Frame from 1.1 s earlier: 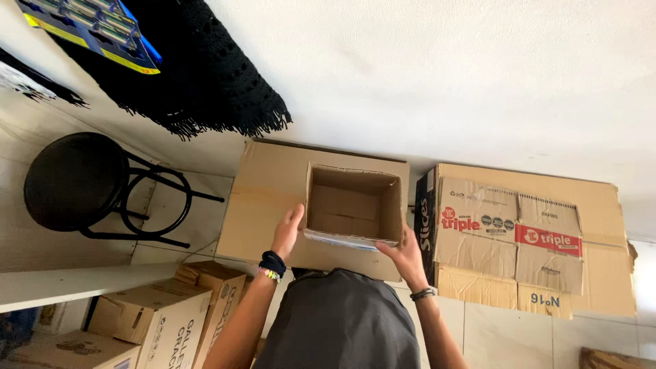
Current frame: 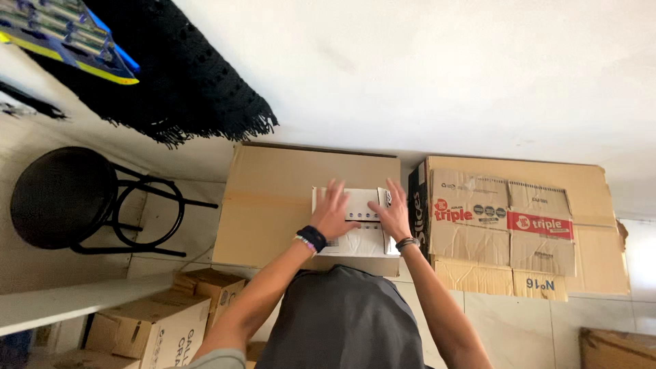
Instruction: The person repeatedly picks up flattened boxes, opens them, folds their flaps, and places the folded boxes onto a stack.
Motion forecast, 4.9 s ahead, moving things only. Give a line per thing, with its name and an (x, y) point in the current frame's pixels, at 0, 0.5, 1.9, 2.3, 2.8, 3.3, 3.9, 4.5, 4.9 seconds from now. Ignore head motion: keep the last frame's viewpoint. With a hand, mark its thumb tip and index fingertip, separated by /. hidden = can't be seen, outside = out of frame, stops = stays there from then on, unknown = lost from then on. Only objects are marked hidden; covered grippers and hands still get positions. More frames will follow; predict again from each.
white Guaymallen cardboard box: (355, 221) (352, 225) (354, 234) (354, 237) (354, 236) (348, 228) (330, 193) (306, 220) (264, 292)
left hand: (363, 225)/(349, 194) (365, 191)/(355, 189) (362, 226)/(359, 206) (369, 237)/(377, 202) (372, 200)/(369, 201) (361, 204)/(363, 184) (289, 198)/(291, 196) (265, 242)/(260, 226) outside/(228, 358)
right hand: (365, 201)/(387, 178) (390, 208)/(390, 190) (373, 226)/(376, 203) (378, 224)/(381, 202) (369, 233)/(376, 214) (363, 256)/(390, 214) (343, 218)/(367, 192) (340, 222)/(342, 200) (301, 264)/(294, 241)

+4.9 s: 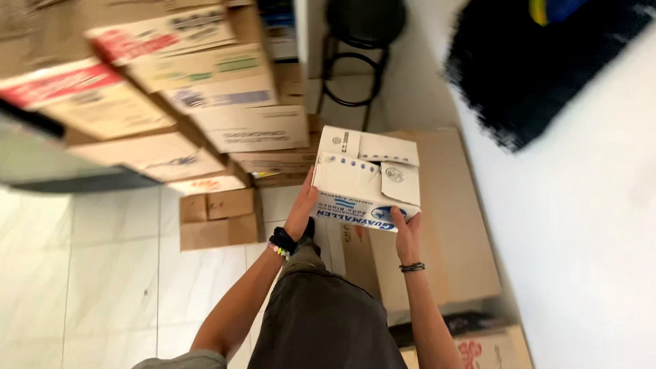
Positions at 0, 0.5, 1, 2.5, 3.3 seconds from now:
white Guaymallen cardboard box: (367, 178) (176, 50) outside outside outside
left hand: (317, 181)/(314, 163) (148, 124)/(81, 85) outside outside outside
right hand: (391, 207)/(404, 197) (244, 99)/(263, 56) outside (100, 31)/outside (99, 25)/outside

